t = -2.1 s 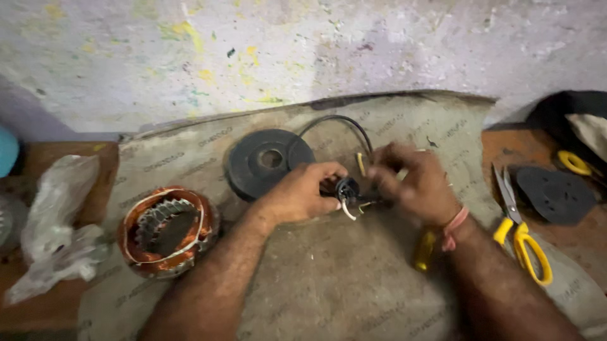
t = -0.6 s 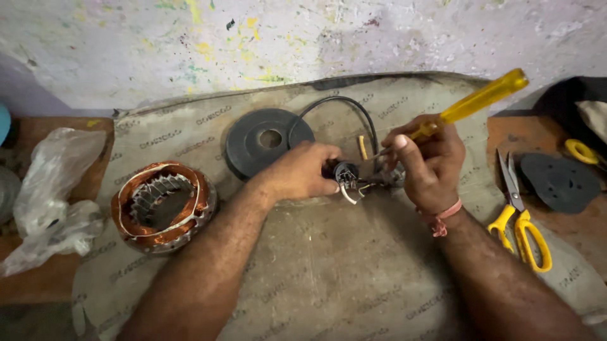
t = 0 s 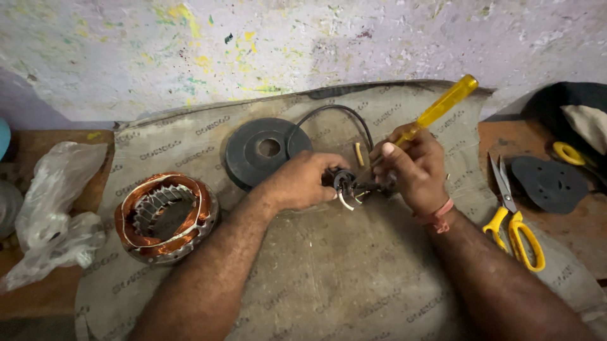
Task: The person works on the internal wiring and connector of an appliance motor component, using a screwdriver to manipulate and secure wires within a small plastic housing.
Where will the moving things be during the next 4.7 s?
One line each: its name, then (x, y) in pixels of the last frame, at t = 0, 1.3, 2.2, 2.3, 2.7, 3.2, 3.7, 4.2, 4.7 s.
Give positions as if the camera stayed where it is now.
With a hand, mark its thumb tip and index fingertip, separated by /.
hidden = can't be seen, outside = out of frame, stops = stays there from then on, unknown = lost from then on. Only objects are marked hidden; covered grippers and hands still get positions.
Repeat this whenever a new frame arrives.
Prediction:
yellow-handled screwdriver: (415, 129) (407, 146) stops
left hand: (333, 194)/(345, 175) (339, 193)/(354, 164) (338, 193)/(346, 175) (339, 193)/(345, 176) (339, 194)/(347, 163) stops
right hand: (387, 147)/(389, 140) (351, 208)/(361, 178) (347, 202)/(349, 185) (347, 203)/(349, 185) (363, 195)/(365, 179) (360, 198)/(359, 184) (358, 198)/(357, 184) (364, 199)/(363, 179) (355, 205)/(356, 190)

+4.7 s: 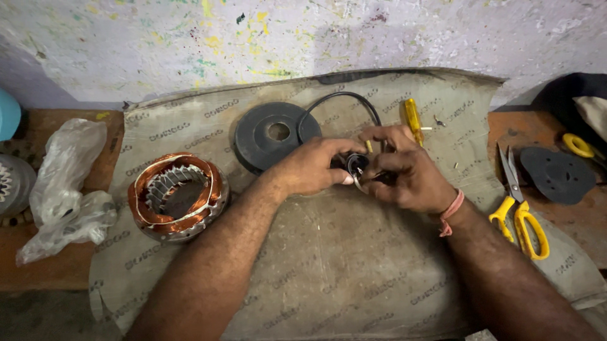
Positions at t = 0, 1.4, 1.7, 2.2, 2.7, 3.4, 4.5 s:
black cylindrical connector with terminals: (351, 164) (354, 163) (359, 159) (358, 161) (361, 161) (366, 159) (361, 162)
left hand: (350, 183)/(362, 151) (348, 182)/(364, 148) (351, 177)/(364, 146) (353, 168)/(358, 149) (357, 160)/(357, 149) (356, 184)/(373, 132) (361, 182)/(369, 142)
right hand: (366, 190)/(367, 175) (366, 182)/(366, 138) (370, 179)/(372, 135) (369, 180)/(371, 140) (371, 179)/(371, 151) (376, 176)/(377, 144) (380, 176)/(382, 153)

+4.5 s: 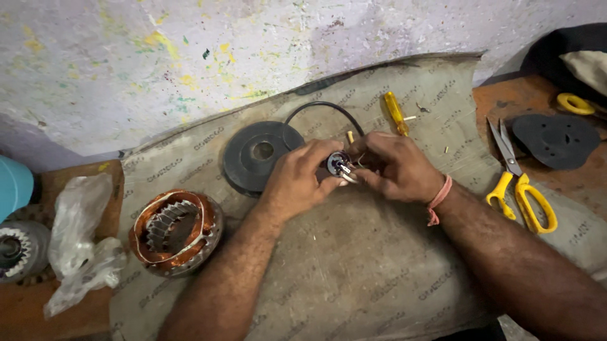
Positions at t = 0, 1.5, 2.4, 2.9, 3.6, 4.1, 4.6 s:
black cylindrical connector with terminals: (337, 164) (331, 159) (341, 186) (339, 198) stops
black power cord with plug: (326, 103) (319, 114) stops
left hand: (342, 183)/(339, 144) (341, 176)/(336, 138) (343, 202)/(339, 164) (345, 212)/(332, 185) (345, 211)/(330, 188) stops
right hand: (357, 173)/(354, 152) (368, 173)/(364, 164) (360, 204)/(362, 185) (358, 205)/(357, 195) (360, 198)/(358, 189) (361, 201)/(358, 191) (357, 204)/(352, 193)

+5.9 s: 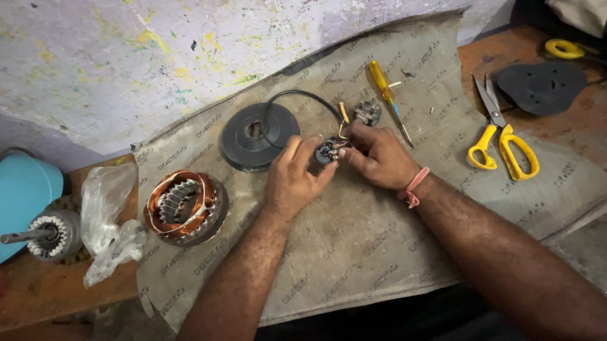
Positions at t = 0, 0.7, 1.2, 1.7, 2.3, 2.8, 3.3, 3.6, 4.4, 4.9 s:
black cylindrical connector with terminals: (326, 152) (326, 148) (326, 146) (327, 148) (325, 151) (327, 155) (322, 155) (318, 149) (322, 143) (318, 130)
yellow-handled screwdriver: (388, 96) (388, 96) (388, 96) (388, 96) (388, 96) (388, 96) (388, 96) (386, 94) (390, 71) (368, 80)
black power cord with plug: (303, 92) (304, 91) (303, 90) (303, 90) (302, 89) (299, 90) (293, 88) (293, 88) (281, 84) (280, 72)
left hand: (334, 165)/(318, 139) (332, 161)/(318, 141) (330, 161)/(326, 144) (332, 163)/(327, 150) (331, 163)/(326, 151) (334, 166)/(324, 135) (331, 161)/(320, 136) (323, 160)/(318, 129) (319, 135)/(330, 124) (311, 112)/(334, 116)
right hand: (344, 153)/(345, 139) (345, 151)/(348, 149) (344, 155)/(348, 151) (342, 155)/(346, 153) (343, 159)/(344, 152) (342, 158)/(340, 153) (385, 110)/(398, 104) (401, 117)/(402, 107) (341, 102)/(343, 98) (340, 113)/(343, 112)

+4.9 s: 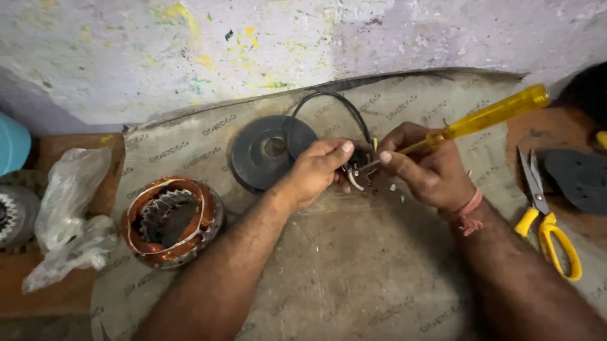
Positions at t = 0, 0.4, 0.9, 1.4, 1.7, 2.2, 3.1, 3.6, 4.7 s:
yellow-handled screwdriver: (444, 135) (438, 130) (429, 136) (446, 121) (462, 88) (399, 117) stops
left hand: (350, 143)/(371, 151) (350, 140)/(370, 150) (352, 143)/(369, 152) (348, 139)/(367, 144) (349, 142)/(365, 141) (348, 143)/(361, 144) (349, 141)/(362, 142) (349, 142)/(361, 139) (354, 177)/(358, 165)
right hand: (387, 154)/(389, 154) (383, 148)/(385, 148) (376, 154)/(377, 155) (390, 135)/(392, 136) (419, 103)/(414, 118) (417, 118)/(423, 107) (363, 177)/(360, 161) (364, 177)/(361, 157) (372, 183)/(367, 134)

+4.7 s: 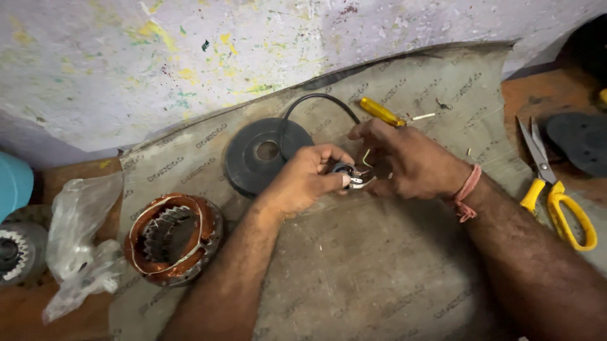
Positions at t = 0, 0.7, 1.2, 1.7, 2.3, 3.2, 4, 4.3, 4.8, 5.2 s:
black cylindrical connector with terminals: (342, 173) (333, 158) (335, 156) (334, 156) (337, 154) (350, 155) (351, 155) (350, 152) stops
left hand: (347, 182)/(351, 168) (338, 159)/(334, 148) (339, 158)/(334, 147) (340, 158)/(335, 146) (340, 157)/(337, 146) (351, 175)/(349, 134) (353, 172)/(352, 134) (354, 169)/(353, 131) (356, 171)/(353, 134) (356, 172)/(349, 130)
right hand: (366, 188)/(356, 136) (367, 168)/(368, 161) (365, 168)/(360, 152) (364, 164)/(364, 161) (366, 167)/(359, 154) (366, 167)/(361, 124) (372, 164)/(363, 132) (377, 157)/(370, 131) stops

